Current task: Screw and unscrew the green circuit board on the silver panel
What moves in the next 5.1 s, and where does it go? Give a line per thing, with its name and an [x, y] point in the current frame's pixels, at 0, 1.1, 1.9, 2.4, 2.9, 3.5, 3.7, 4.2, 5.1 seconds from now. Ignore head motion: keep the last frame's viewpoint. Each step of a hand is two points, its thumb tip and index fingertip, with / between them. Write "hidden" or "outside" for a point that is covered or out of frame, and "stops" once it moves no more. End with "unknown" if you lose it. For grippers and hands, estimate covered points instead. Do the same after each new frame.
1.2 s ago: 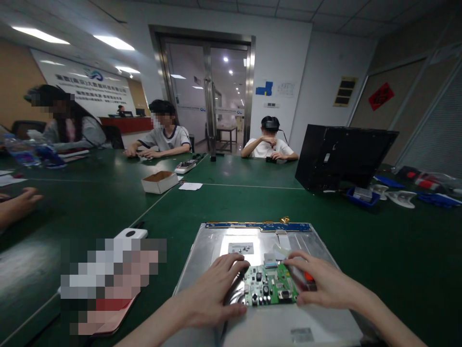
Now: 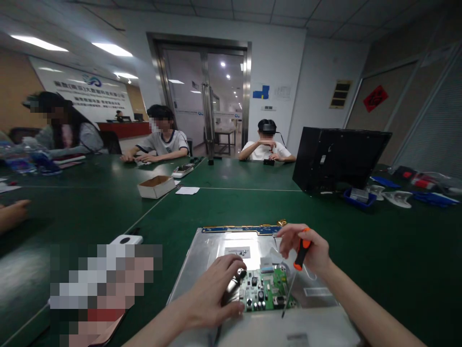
orange and black screwdriver: [298, 263] [291, 257] [277, 240] [269, 231] stops
left hand: [243, 306]/[248, 274] [234, 260]/[238, 264] [244, 270]/[246, 272] [239, 271]/[247, 274] [242, 273]/[248, 276] [240, 274]/[246, 273] [243, 273]/[247, 273] [240, 272]/[245, 274] [240, 273]/[244, 276]
right hand: [299, 236]/[280, 234] [293, 233]/[287, 241] unknown

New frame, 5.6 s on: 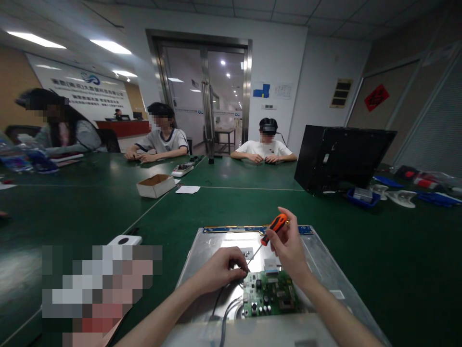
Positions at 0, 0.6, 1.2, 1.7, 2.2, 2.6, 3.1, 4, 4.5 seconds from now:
orange and black screwdriver: [269, 235] [257, 244] [253, 246] stops
right hand: [265, 229]/[274, 212] [253, 246]/[256, 222] [251, 253]/[254, 221] [251, 254]/[253, 223] [248, 255]/[254, 224] [250, 254]/[257, 223] [252, 252]/[257, 221] stops

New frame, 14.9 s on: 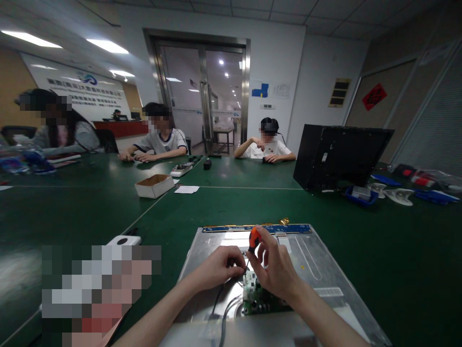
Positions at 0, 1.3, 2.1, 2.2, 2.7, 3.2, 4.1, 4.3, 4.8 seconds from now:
orange and black screwdriver: [253, 246] [253, 246] [252, 244] [254, 248] [253, 246] [251, 245] [245, 236] [245, 238] [249, 238]
right hand: [252, 254]/[255, 228] [250, 254]/[257, 225] [254, 251]/[252, 227] [252, 252]/[254, 227] [250, 253]/[251, 228] [252, 253]/[251, 228] [230, 238]/[242, 230] [244, 241]/[237, 233] [245, 246]/[244, 240]

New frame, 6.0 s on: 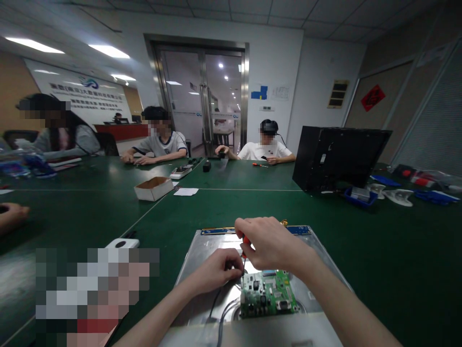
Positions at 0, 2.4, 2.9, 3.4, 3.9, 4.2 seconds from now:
right hand: [247, 247]/[242, 241] [239, 251]/[239, 239] [246, 248]/[244, 240] [245, 248]/[243, 240] [241, 244]/[240, 237] [236, 250]/[241, 240]

